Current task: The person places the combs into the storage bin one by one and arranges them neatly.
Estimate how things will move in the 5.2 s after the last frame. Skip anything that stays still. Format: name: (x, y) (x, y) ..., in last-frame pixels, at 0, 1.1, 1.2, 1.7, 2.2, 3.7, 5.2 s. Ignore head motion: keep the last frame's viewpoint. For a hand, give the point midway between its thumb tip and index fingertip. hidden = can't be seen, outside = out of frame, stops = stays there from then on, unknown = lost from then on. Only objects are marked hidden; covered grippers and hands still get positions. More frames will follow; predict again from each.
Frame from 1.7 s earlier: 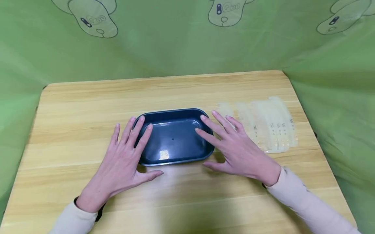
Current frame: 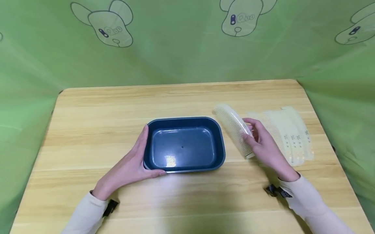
translucent cream comb: (234, 129) (196, 144) (193, 144) (183, 153) (183, 158) stops
right hand: (251, 126) (216, 139) (214, 139) (202, 145) (200, 148) (226, 137) (277, 135)

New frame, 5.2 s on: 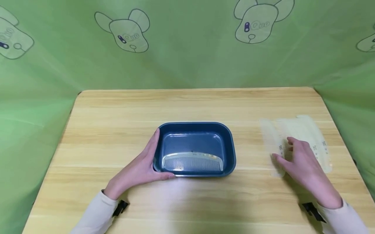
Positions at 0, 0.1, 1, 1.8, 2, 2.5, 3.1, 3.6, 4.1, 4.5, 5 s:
translucent cream comb: (272, 144) (272, 144) (272, 145) (259, 144) (255, 142) (249, 137) (234, 140) (221, 147) (210, 150) (202, 154) (195, 161)
right hand: (290, 144) (291, 144) (283, 147) (273, 144) (271, 143) (267, 139) (256, 140) (245, 145) (236, 147) (227, 149) (219, 151)

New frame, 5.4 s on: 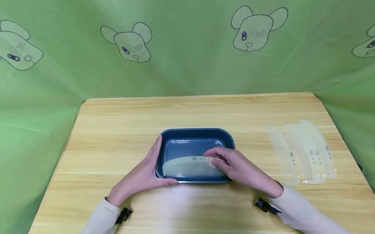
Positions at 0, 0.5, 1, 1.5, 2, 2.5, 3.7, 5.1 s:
right hand: (217, 158) (216, 159) (214, 160) (212, 161) (215, 159) (230, 154) (259, 148) (285, 151)

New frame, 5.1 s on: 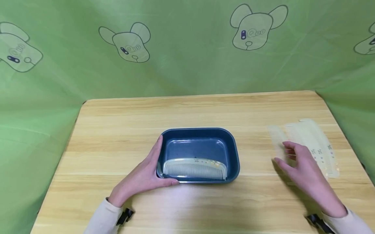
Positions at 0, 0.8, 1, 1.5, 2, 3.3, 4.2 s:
translucent cream comb: (281, 147) (283, 151) (281, 150) (274, 150) (269, 147) (248, 140) (224, 149)
right hand: (286, 150) (292, 150) (291, 149) (285, 148) (283, 144) (269, 139) (247, 147)

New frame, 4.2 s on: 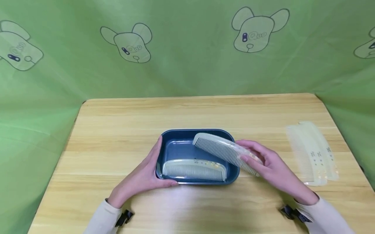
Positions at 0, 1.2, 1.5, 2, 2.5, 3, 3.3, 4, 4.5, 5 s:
translucent cream comb: (227, 151) (205, 163) (202, 165) (195, 168) stops
right hand: (247, 149) (225, 156) (220, 157) (213, 160) (213, 162) (211, 164) (211, 164) (214, 163) (229, 159) (247, 154)

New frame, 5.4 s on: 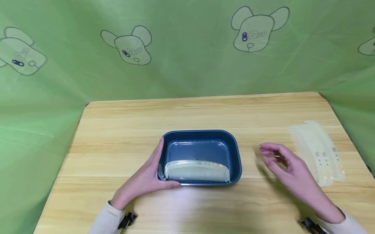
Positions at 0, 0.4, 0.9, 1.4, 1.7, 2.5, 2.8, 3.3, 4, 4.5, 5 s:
translucent cream comb: (308, 153) (308, 153) (308, 153) (308, 153) (308, 153) (307, 153) (302, 152) (294, 152) (281, 155) (269, 151) (263, 150)
right hand: (269, 152) (287, 152) (303, 151) (310, 153) (312, 154) (319, 156) (315, 153) (306, 152) (293, 151) (282, 149) (277, 147)

